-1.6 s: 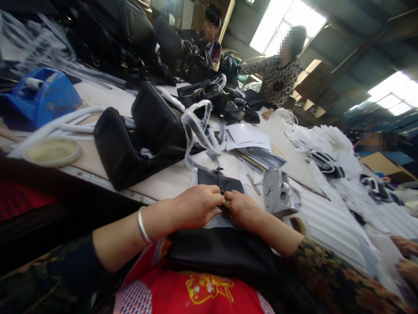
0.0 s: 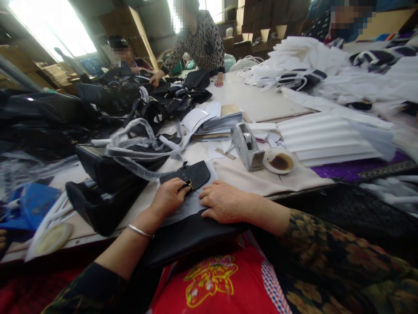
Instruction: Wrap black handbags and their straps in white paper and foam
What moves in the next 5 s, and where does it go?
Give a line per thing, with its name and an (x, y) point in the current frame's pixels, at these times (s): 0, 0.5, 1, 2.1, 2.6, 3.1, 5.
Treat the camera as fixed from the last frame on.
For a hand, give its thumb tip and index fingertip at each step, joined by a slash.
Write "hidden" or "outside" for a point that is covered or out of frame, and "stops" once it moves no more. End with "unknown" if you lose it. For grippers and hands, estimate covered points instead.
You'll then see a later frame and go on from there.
black handbag with white paper under its flap: (191, 212) (191, 210) (191, 210) (191, 209) (191, 210) (190, 209) (188, 223)
left hand: (189, 187)/(189, 192) (187, 191)/(189, 192) (187, 191)/(189, 192) (184, 187)/(185, 190) (184, 186)/(184, 189) (187, 187)/(187, 192) (160, 214)/(174, 209)
right hand: (202, 217)/(206, 210) (206, 213)/(206, 209) (208, 204)/(205, 202) (209, 204)/(206, 203) (200, 210)/(200, 201) (200, 209)/(205, 203) (211, 194)/(206, 196)

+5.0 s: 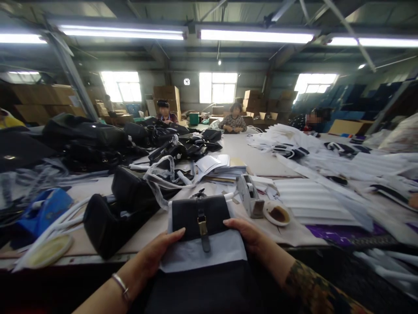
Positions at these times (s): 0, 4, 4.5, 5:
black handbag with white paper under its flap: (203, 249) (235, 146) stops
black handbag with gold zipper and wrapped straps: (142, 188) (142, 188) (142, 188) (155, 190)
left hand: (186, 232)/(192, 234) (245, 140)/(243, 142) (189, 137)/(187, 139) (129, 162)/(127, 166)

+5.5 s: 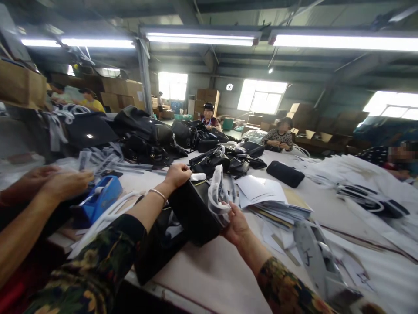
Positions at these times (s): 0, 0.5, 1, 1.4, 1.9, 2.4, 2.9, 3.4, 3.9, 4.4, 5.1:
black handbag with gold zipper and wrapped straps: (199, 208) (254, 292) outside outside outside stops
left hand: (190, 172)/(189, 174) (211, 297)/(209, 306) (241, 305)/outside outside (293, 303)/(296, 310) (223, 236)/(228, 226) (236, 218)/(245, 226) (267, 193)/(279, 193) (284, 246)/(274, 259) (247, 234)/(244, 236) (236, 192)/(237, 195)
right hand: (230, 202)/(222, 202) (302, 302)/(285, 290) outside outside (290, 275)/(287, 278) (291, 270)/(292, 269) (283, 293)/(275, 287) (292, 289)/(279, 231) (274, 246)/(275, 253) (253, 270)/(253, 282) outside

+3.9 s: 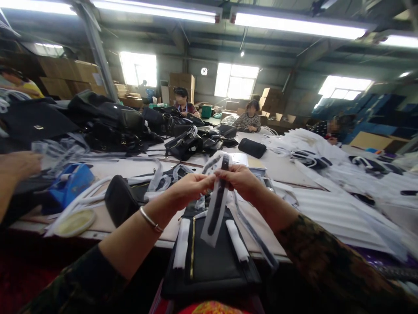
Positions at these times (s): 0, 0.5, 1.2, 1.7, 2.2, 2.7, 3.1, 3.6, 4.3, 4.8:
left hand: (218, 171)/(217, 185) (200, 175)/(198, 177) (192, 148)/(192, 150) unknown
right hand: (212, 172)/(216, 180) (203, 195)/(206, 205) (202, 232)/(210, 240) (211, 214)/(216, 225) (207, 209)/(206, 217) (204, 219)/(204, 227) (205, 224)/(205, 224) (200, 224)/(204, 231) (201, 226)/(207, 235) (201, 241)/(200, 245)

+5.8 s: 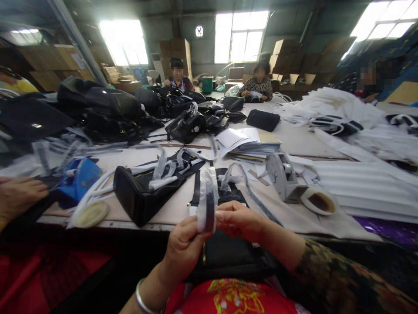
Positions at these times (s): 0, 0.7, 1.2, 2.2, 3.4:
black handbag with gold zipper and wrapped straps: (222, 234) (222, 234) (222, 234) (219, 228) (223, 224)
left hand: (210, 230)/(216, 230) (212, 229)/(215, 228) (209, 210)/(204, 219) (192, 227)/(189, 228) (207, 217)/(210, 224)
right hand: (211, 224)/(216, 232) (211, 220)/(219, 228) (210, 225)/(211, 227) (209, 202)/(216, 209) (204, 222)/(209, 228)

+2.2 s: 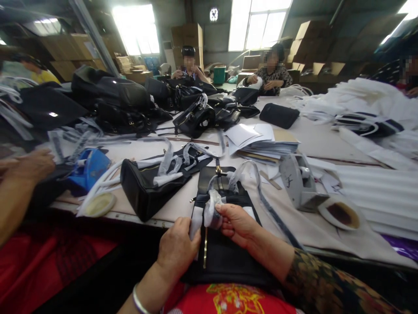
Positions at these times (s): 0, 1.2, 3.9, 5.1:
black handbag with gold zipper and wrapped straps: (224, 232) (229, 231) (239, 216) (230, 227)
brown cardboard strip: hidden hidden (283, 185) (278, 196)
left hand: (196, 228)/(193, 229) (212, 223)/(214, 229) (216, 216)/(211, 222) (210, 217)/(209, 227)
right hand: (215, 206)/(222, 213) (209, 229)/(213, 235) (283, 188)/(284, 194) (285, 200)/(283, 201)

